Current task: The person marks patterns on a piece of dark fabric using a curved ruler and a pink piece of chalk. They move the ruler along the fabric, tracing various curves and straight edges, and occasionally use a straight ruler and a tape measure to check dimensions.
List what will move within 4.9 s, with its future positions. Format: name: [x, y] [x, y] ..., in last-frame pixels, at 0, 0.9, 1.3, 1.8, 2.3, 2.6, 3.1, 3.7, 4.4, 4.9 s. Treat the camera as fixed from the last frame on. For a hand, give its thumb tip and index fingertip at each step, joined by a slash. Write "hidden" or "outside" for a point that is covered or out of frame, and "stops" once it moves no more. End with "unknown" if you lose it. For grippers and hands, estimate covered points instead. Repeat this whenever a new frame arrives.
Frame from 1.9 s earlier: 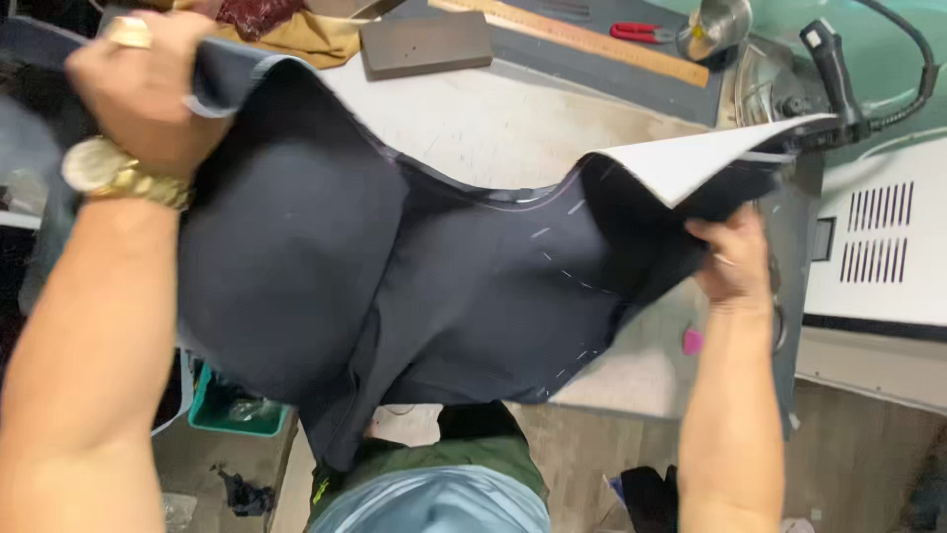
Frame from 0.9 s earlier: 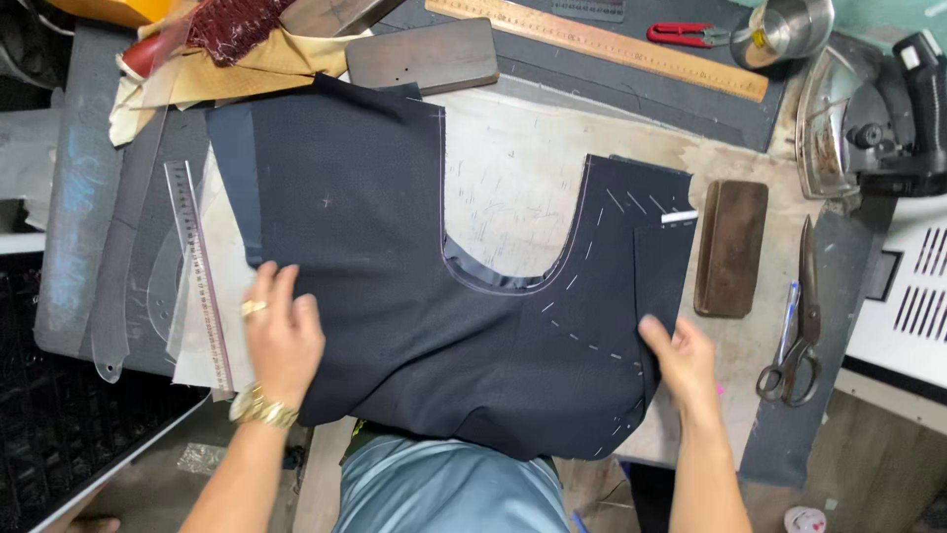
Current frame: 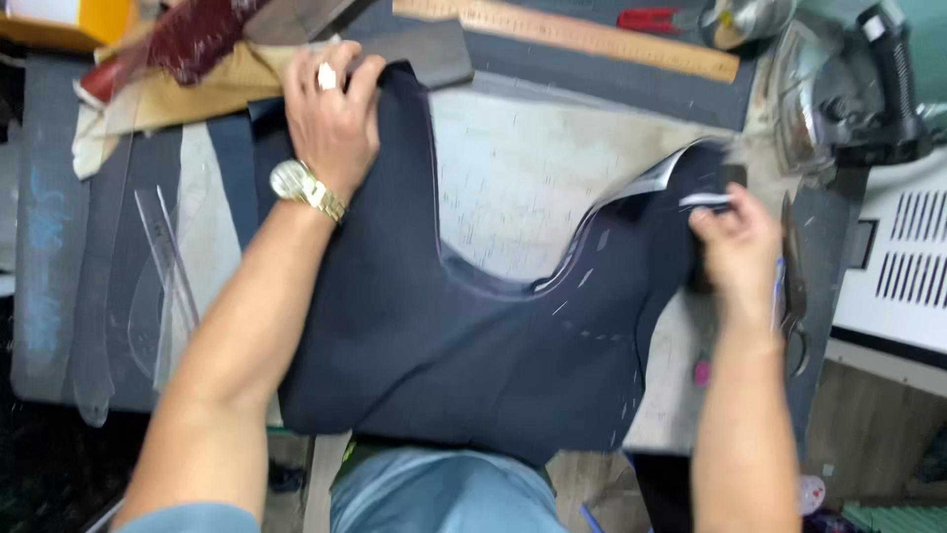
dark fabric garment piece: [436, 326] [434, 352] [436, 347] [414, 334] [408, 324] [423, 324] [423, 332] [422, 328] [413, 329] [408, 333]
left hand: [367, 82]/[378, 61] [398, 304]/[389, 264] [429, 332]/[432, 294] [282, 301]/[252, 276] [278, 311]/[280, 312] [259, 306]/[229, 293] [303, 301]/[315, 282] [290, 247]/[275, 214] [343, 264]/[331, 222] [392, 297]/[400, 263]
right hand: [696, 215]/[726, 185] [531, 366]/[546, 343] [454, 395]/[463, 371] [418, 379]/[422, 363] [399, 366]/[399, 354] [338, 336]/[345, 312] [310, 332]/[301, 327] [530, 321]/[557, 303] [416, 383]/[426, 358] [425, 353]/[431, 335]

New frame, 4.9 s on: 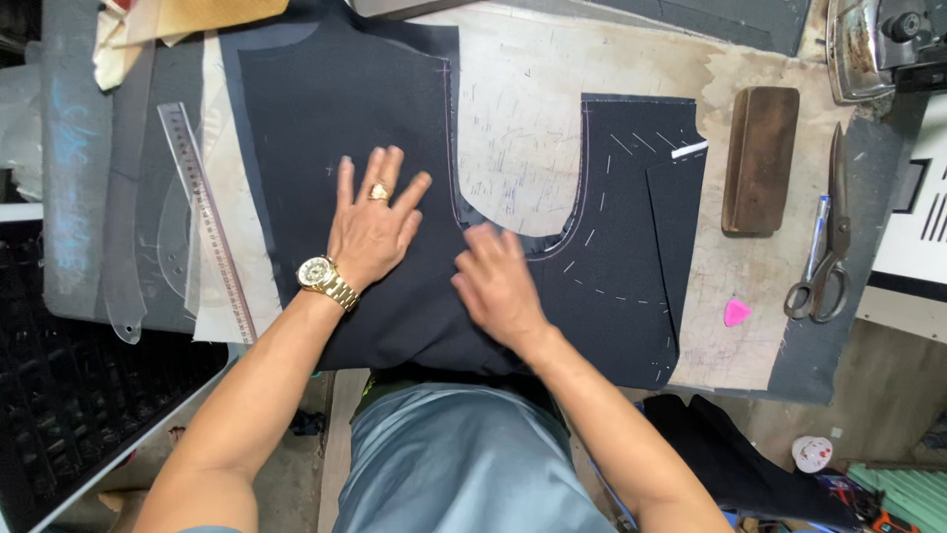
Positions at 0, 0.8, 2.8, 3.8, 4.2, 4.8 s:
dark fabric garment piece: [436, 259] [429, 249] [429, 249] [446, 267] [452, 270] [467, 242]
left hand: [423, 215]/[432, 179] [308, 281]/[289, 255] outside [353, 252]/[349, 213] [344, 217]/[329, 185] [328, 197]/[311, 161]
right hand: [456, 273]/[463, 255] [435, 288]/[439, 265] [415, 274]/[420, 257] [588, 217]/[606, 197] [590, 211]/[608, 192] [577, 177]/[582, 167]

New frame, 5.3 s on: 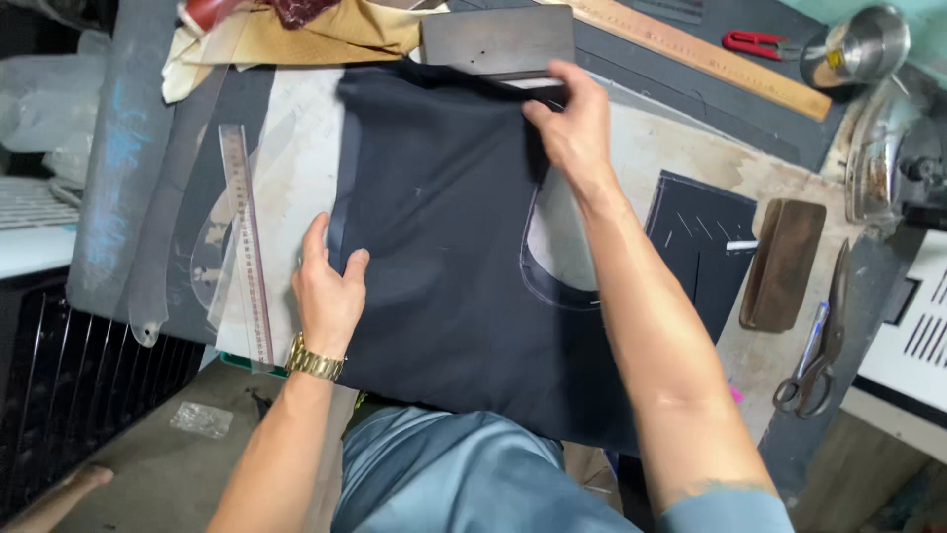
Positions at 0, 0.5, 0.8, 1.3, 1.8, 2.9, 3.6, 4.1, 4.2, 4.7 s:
dark fabric garment piece: [503, 281] [509, 294] [515, 315] [527, 323] stops
clear straight ruler: [247, 247] [247, 247] [247, 247] [247, 247] [247, 247] [247, 247] [247, 247] [246, 228] [261, 217] [495, 286]
pink tailor's chalk: [735, 394] [735, 394] [735, 394] [735, 394] [735, 394] [735, 394] [734, 397] [729, 403] [726, 394] [625, 331]
left hand: [365, 251]/[324, 211] [475, 265]/[487, 241] [501, 231]/[508, 197] [484, 237]/[484, 196] [499, 247]/[511, 209] [506, 277]/[512, 235] [269, 281]/[244, 278] [266, 271]/[260, 260] [293, 259]/[293, 250] [500, 303]/[492, 288]
right hand: [526, 107]/[542, 72] [537, 298]/[549, 279] [636, 317]/[664, 300] [648, 320]/[671, 306] [633, 323]/[652, 307] [645, 334]/[662, 321] [724, 404]/[741, 393] [729, 398]/[728, 397] [723, 393]/[720, 392] [623, 337]/[618, 323]

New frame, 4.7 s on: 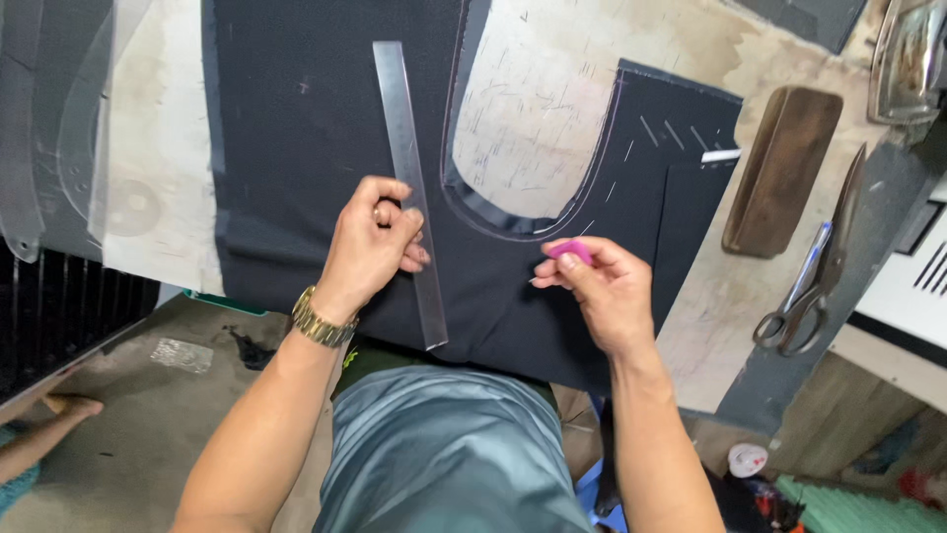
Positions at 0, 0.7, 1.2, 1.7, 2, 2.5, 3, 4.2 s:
clear straight ruler: [411, 195] [408, 194] [411, 192] [420, 177] [405, 175] [403, 185] [408, 203] [353, 96]
pink tailor's chalk: [570, 253] [549, 236] [541, 237] [530, 221] [628, 191] [661, 214] [650, 230] [620, 281]
left hand: [414, 214]/[409, 198] [413, 211]/[408, 201] [416, 209]/[412, 200] [420, 200]/[416, 178] [405, 201]/[398, 174] [399, 202]/[393, 179] [411, 225]/[400, 204] [363, 121]/[339, 81]
right hand: [563, 258]/[559, 241] [540, 242]/[539, 239] [528, 236]/[535, 236] [526, 235]/[535, 205] [621, 202]/[630, 190] [662, 217]/[657, 217] [649, 229]/[645, 229] [617, 283]/[616, 280]

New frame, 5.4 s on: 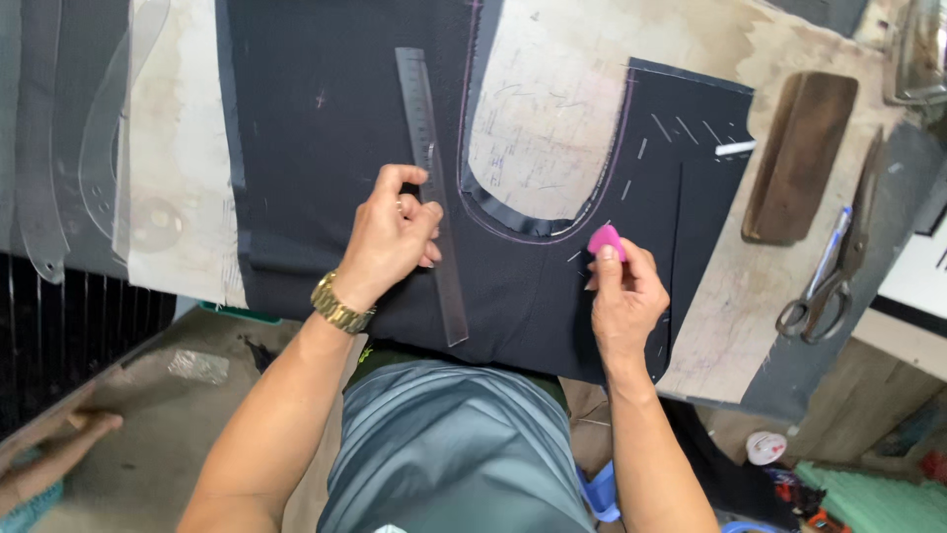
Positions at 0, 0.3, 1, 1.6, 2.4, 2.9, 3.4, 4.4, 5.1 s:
clear straight ruler: [432, 195] [429, 194] [448, 178] [446, 174] [448, 182] [447, 182] [453, 200] [451, 207] [450, 214]
pink tailor's chalk: [605, 243] [592, 219] [484, 181] [467, 169] [470, 174] [473, 188] [474, 185] [477, 194] [499, 199]
left hand: [433, 207]/[424, 182] [429, 209]/[424, 185] [441, 196]/[441, 165] [443, 196]/[441, 161] [445, 202]/[440, 171] [445, 204]/[437, 176] [451, 218]/[443, 193] [454, 224]/[443, 203] [457, 227]/[442, 212]
right hand: [606, 247]/[604, 241] [592, 224]/[591, 219] [489, 187]/[494, 170] [468, 174]/[472, 165] [473, 178]/[475, 168] [479, 191]/[478, 185] [479, 191]/[480, 177] [481, 198]/[481, 187] [505, 202]/[503, 195]

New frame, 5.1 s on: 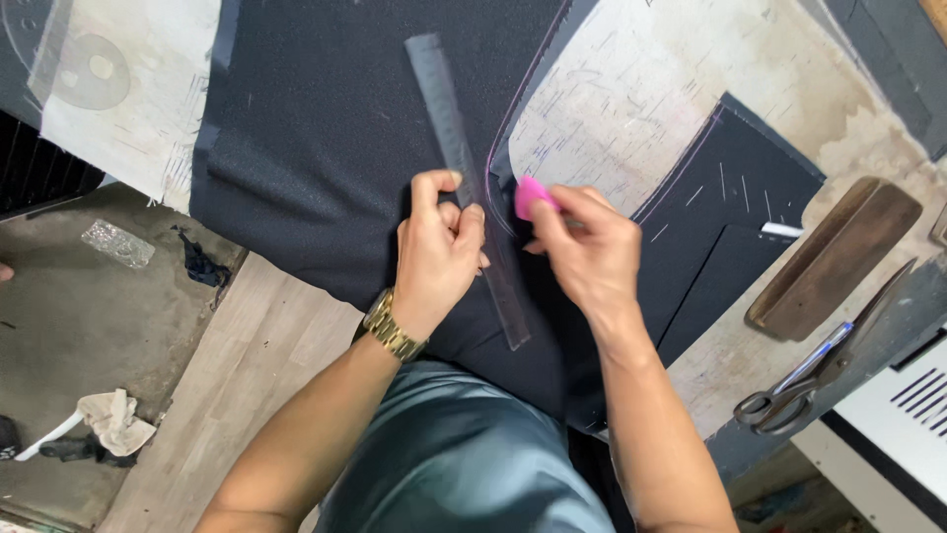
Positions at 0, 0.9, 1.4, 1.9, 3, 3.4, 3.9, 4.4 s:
clear straight ruler: [469, 192] [479, 214] [477, 204] [478, 201] [486, 221] [484, 221] [486, 222] [493, 236]
pink tailor's chalk: [531, 197] [517, 183] [511, 186] [503, 188] [522, 203] [506, 201] [515, 224] [516, 215]
left hand: [472, 211]/[460, 187] [480, 232]/[469, 206] [477, 221]/[469, 196] [480, 220]/[468, 196] [490, 236]/[476, 220] [489, 235]/[474, 219] [489, 237]/[474, 223] [497, 248]/[482, 236]
right hand: [537, 203]/[537, 193] [522, 191]/[524, 177] [514, 193]/[515, 182] [508, 195]/[510, 182] [526, 211]/[526, 197] [510, 208]/[510, 199] [519, 227]/[518, 219] [522, 223]/[520, 208]

